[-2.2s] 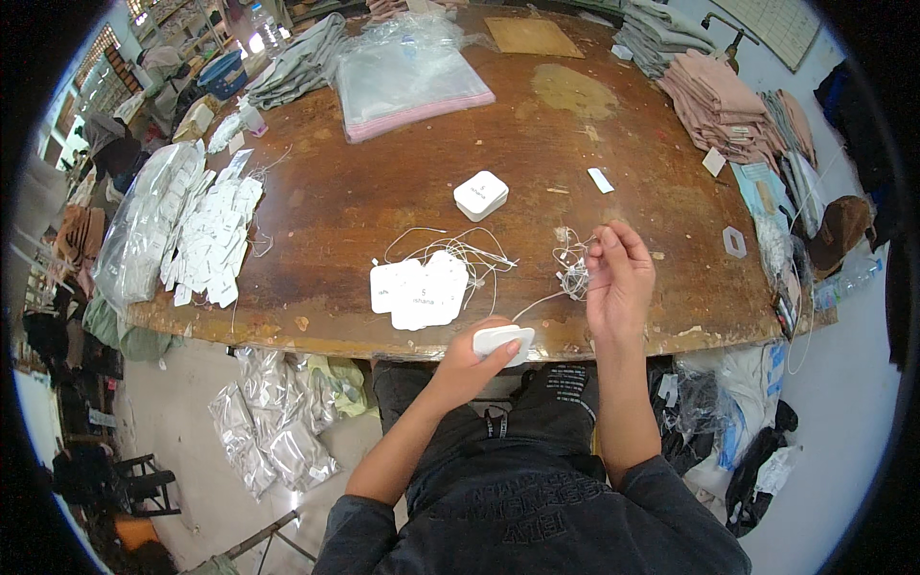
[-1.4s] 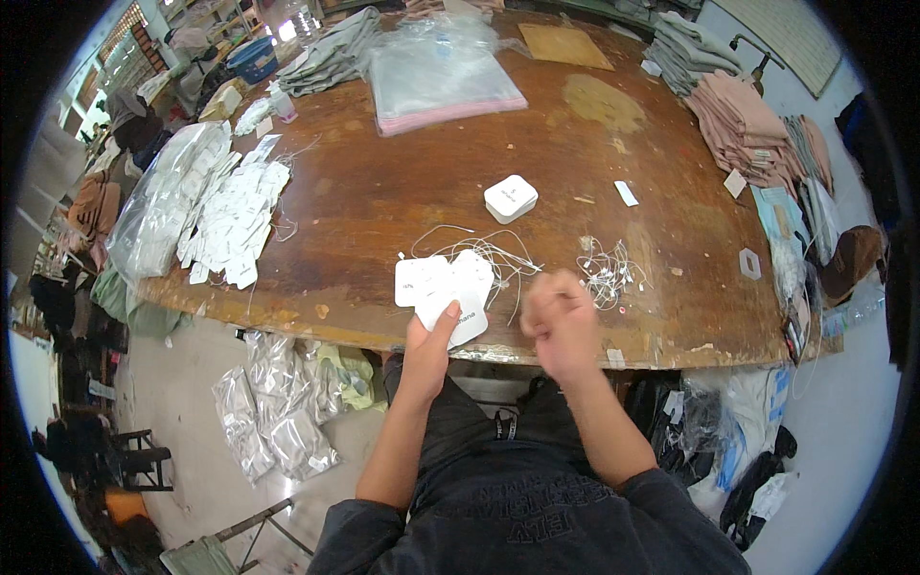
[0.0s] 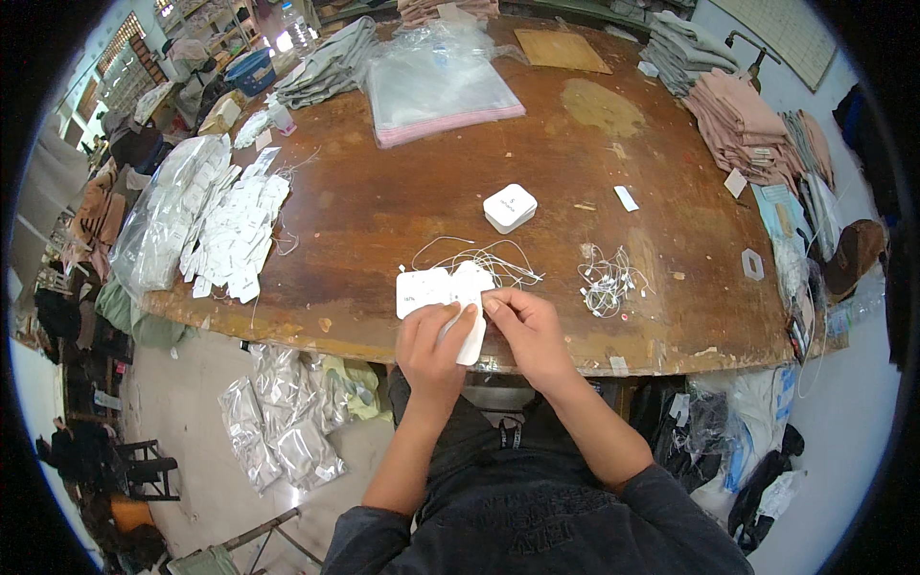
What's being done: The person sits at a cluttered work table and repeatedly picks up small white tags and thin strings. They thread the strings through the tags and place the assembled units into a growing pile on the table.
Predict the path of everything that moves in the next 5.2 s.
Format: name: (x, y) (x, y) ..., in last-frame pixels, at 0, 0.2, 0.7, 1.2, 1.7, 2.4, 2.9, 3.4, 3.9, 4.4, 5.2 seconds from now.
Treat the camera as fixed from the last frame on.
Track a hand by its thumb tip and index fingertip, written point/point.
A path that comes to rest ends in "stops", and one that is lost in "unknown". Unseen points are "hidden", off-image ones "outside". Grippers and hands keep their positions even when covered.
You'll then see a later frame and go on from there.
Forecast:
thin stack of white tags: (466, 339) (493, 358) (413, 294) (479, 321) (472, 319) (442, 324) (478, 338) (386, 296) (488, 329) (461, 314) (482, 314)
thin white string: hidden hidden hidden (540, 277) (547, 305) (472, 296) (482, 297) hidden hidden hidden hidden
thin white string: hidden hidden hidden hidden hidden hidden hidden hidden (511, 294) (564, 279) (495, 292)
left hand: (466, 327)/(470, 309) (484, 337)/(493, 331) (416, 286)/(419, 268) (490, 312)/(502, 293) (464, 298)/(484, 288) (461, 313)/(451, 298) (471, 329)/(477, 310) (413, 285)/(393, 270) (499, 305)/(499, 292) (473, 296)/(472, 285) (490, 316)/(472, 299)
right hand: (482, 306)/(479, 310) (492, 294)/(492, 304) (580, 267)/(584, 260) (558, 248)/(551, 237) (605, 254)/(605, 279) (479, 301)/(483, 298) (483, 301)/(483, 310) (560, 246)/(563, 246) (513, 299)/(510, 292) (625, 249)/(616, 261) (497, 298)/(501, 294)

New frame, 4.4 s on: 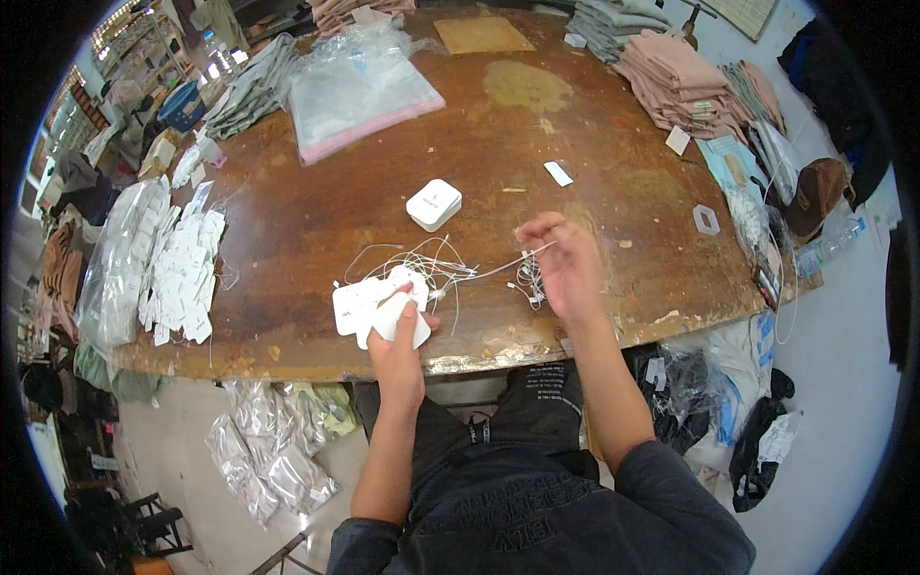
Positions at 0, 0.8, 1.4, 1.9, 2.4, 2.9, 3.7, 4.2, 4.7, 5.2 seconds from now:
thin stack of white tags: (401, 321) (420, 318) (388, 318) hidden hidden hidden hidden hidden hidden hidden
pile of strung white tags: (377, 302) (377, 302) (377, 302) (380, 305) (329, 299) (319, 299) (327, 302) stops
thick stack of white tags: (434, 203) (434, 203) (434, 203) (434, 203) (431, 204) (427, 229) (397, 357) (436, 345) (408, 328) (398, 314)
thin white string: (496, 269) (427, 294) (458, 272) hidden hidden hidden hidden hidden hidden hidden
thin white string: hidden hidden hidden hidden hidden hidden hidden (447, 302) (483, 277) (434, 282)
left hand: (407, 302)/(406, 290) (428, 319)/(407, 304) (424, 334)/(413, 325) (431, 309)/(410, 274) (371, 299)/(345, 266) (368, 302)/(344, 266) (410, 348)/(388, 307) (442, 343)/(459, 313) (421, 325)/(418, 292) (418, 313)/(417, 287)
right hand: (556, 228)/(548, 241) (429, 300)/(433, 295) (478, 234)/(487, 255) (446, 231)/(459, 197) (427, 224)/(435, 194) (423, 251)/(416, 205) (509, 298)/(505, 280) (461, 305)/(449, 285) (543, 249)/(537, 260) (439, 290)/(438, 285)

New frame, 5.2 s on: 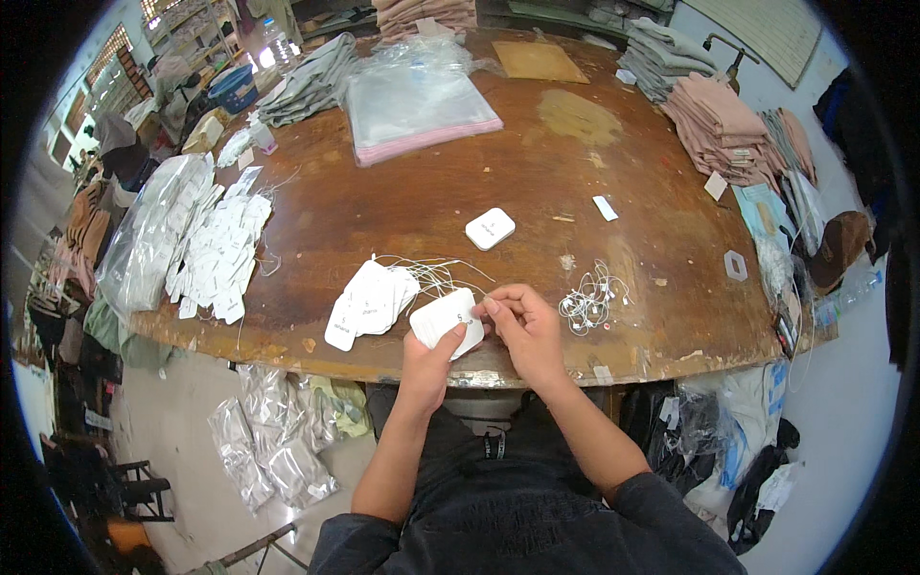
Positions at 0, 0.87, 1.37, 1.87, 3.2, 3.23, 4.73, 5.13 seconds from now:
thick stack of white tags: (443, 323) (449, 341) (411, 336) (315, 313) (485, 375) (480, 371) (447, 354) (352, 327)
white tag: (460, 306) (462, 318) (440, 321) (372, 323) (372, 323) (372, 323) (372, 323) hidden
white tag: hidden hidden hidden hidden hidden hidden (432, 314) (389, 323)
thin white string: (482, 298) (466, 300) (496, 283) hidden hidden hidden hidden hidden
thin white string: hidden hidden hidden (579, 293) (504, 341) (502, 338) (455, 304) (441, 268)
left hand: (462, 325)/(463, 300) (462, 332)/(454, 313) (431, 341)/(425, 320) (339, 301)/(322, 293) (507, 395)/(508, 374) (498, 386)/(499, 366) (443, 350)/(444, 325) (380, 330)/(366, 315)
right hand: (487, 305)/(486, 301) (472, 305)/(470, 306) (531, 283)/(541, 285) (589, 293)/(584, 285) (513, 333)/(506, 323) (517, 334)/(512, 327) (454, 317)/(455, 321) (474, 274)/(482, 268)

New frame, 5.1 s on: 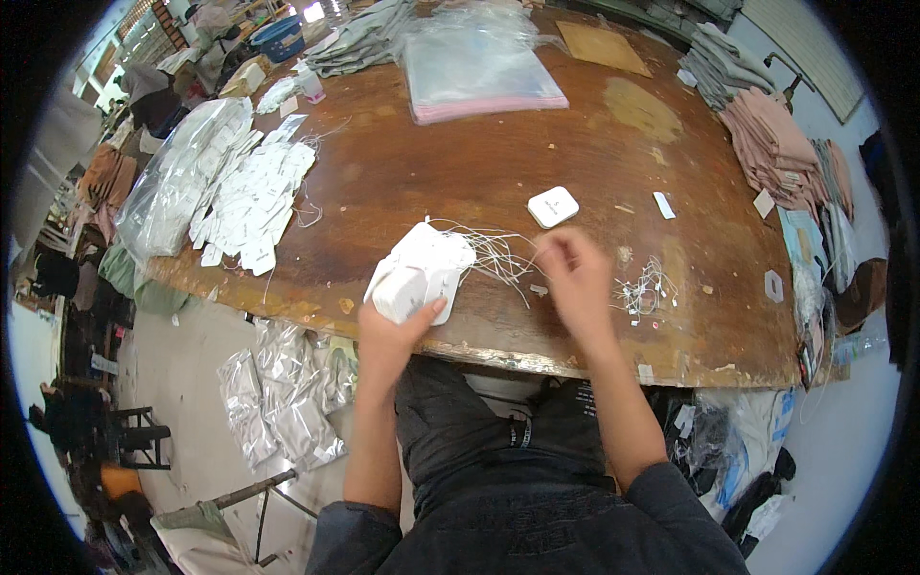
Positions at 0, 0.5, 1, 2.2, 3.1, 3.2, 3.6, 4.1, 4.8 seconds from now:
thick stack of white tags: (400, 292) (404, 279) (381, 311) (505, 307) (376, 403) (349, 448) (345, 539) (344, 522) (347, 529)
white tag: hidden hidden hidden hidden (391, 374) (355, 419) (339, 516) (336, 498) (340, 504)
thin white string: hidden hidden (617, 285) (543, 298) hidden hidden hidden hidden hidden
left hand: (429, 299)/(414, 280) (426, 276)/(400, 249) (407, 298)/(397, 286) (517, 307)/(523, 290) (402, 401)/(385, 377) (371, 440)/(351, 421) (355, 527)/(331, 517) (355, 514)/(330, 504) (357, 521)/(335, 511)
right hand: (537, 251)/(544, 246) (455, 306)/(457, 255) (587, 319)/(588, 304) (561, 299)/(564, 307) (401, 391)/(406, 389) (368, 435)/(372, 430) (343, 529)/(344, 525) (336, 510)/(338, 506) (338, 506)/(339, 505)

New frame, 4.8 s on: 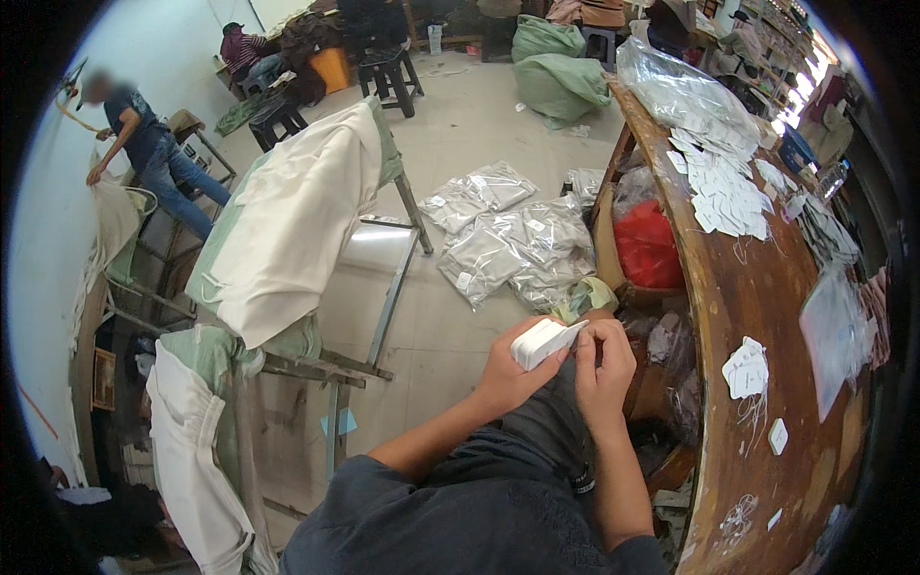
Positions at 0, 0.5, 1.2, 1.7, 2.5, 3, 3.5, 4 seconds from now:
thick stack of white tags: (539, 344) (561, 337) (678, 395) (715, 403) (730, 424) (717, 453) (725, 431) (734, 418)
white tag: (568, 333) (595, 332) (708, 390) (728, 416) (739, 381) stops
thin white string: hidden hidden (717, 389) (749, 436) hidden hidden hidden hidden
thin white string: hidden hidden hidden hidden (747, 503) (743, 451) stops
left hand: (561, 355)/(560, 330) (592, 353)/(588, 329) (689, 402)/(702, 389) (717, 417)/(731, 404) (733, 439)/(736, 432) (714, 471)/(729, 460) (723, 449)/(734, 436) (734, 439)/(741, 427)
right hand: (584, 335)/(586, 336) (613, 341)/(616, 339) (718, 399)/(715, 399) (769, 447)/(758, 454) (750, 511)/(753, 505) (743, 468)/(748, 456) (761, 514)/(764, 511) (743, 455)/(740, 456)

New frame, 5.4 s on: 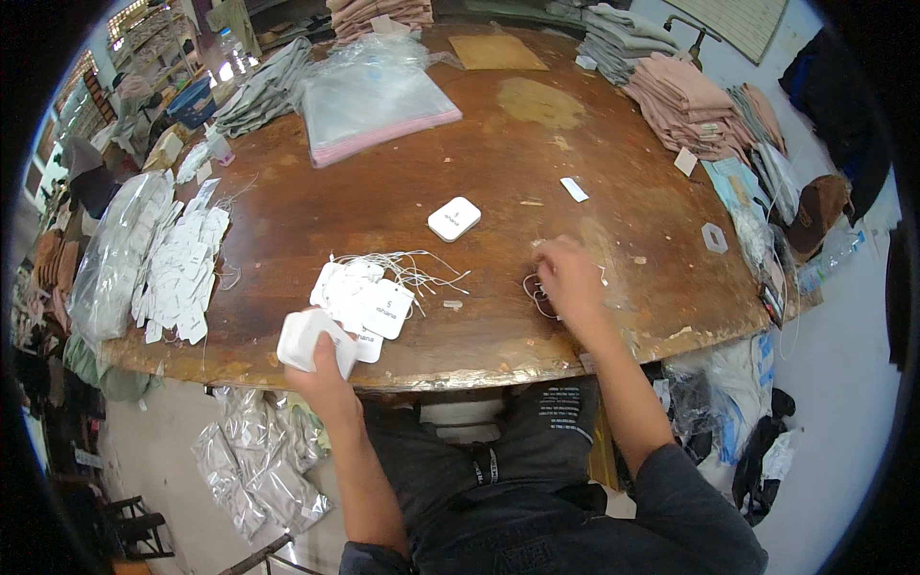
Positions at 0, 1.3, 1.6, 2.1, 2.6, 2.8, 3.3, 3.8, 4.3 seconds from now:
thick stack of white tags: (313, 342) (401, 333) (421, 339) (465, 374) (344, 341) (390, 349) (447, 354) (398, 338) (444, 375)
white tag: hidden (424, 314) (434, 312) (478, 331) (396, 307) stops
thin white string: (536, 276) (443, 294) (442, 293) (503, 302) hidden hidden hidden hidden hidden
thin white string: hidden hidden hidden hidden (541, 261) (555, 259) (473, 306) (467, 314) (504, 309)
left hand: (327, 328)/(314, 314) (434, 322)/(423, 310) (443, 327)/(433, 312) (466, 355)/(465, 339) (373, 322)/(359, 311) (417, 336)/(409, 326) (478, 358)/(475, 338) (418, 325)/(414, 306) (472, 370)/(474, 354)
right hand: (545, 259)/(548, 257) (445, 303)/(449, 304) (449, 302)/(449, 305) (515, 274)/(519, 281) (557, 259)/(555, 250) (565, 246)/(563, 237) (491, 306)/(476, 299) (508, 324)/(501, 327) (531, 269)/(522, 269)

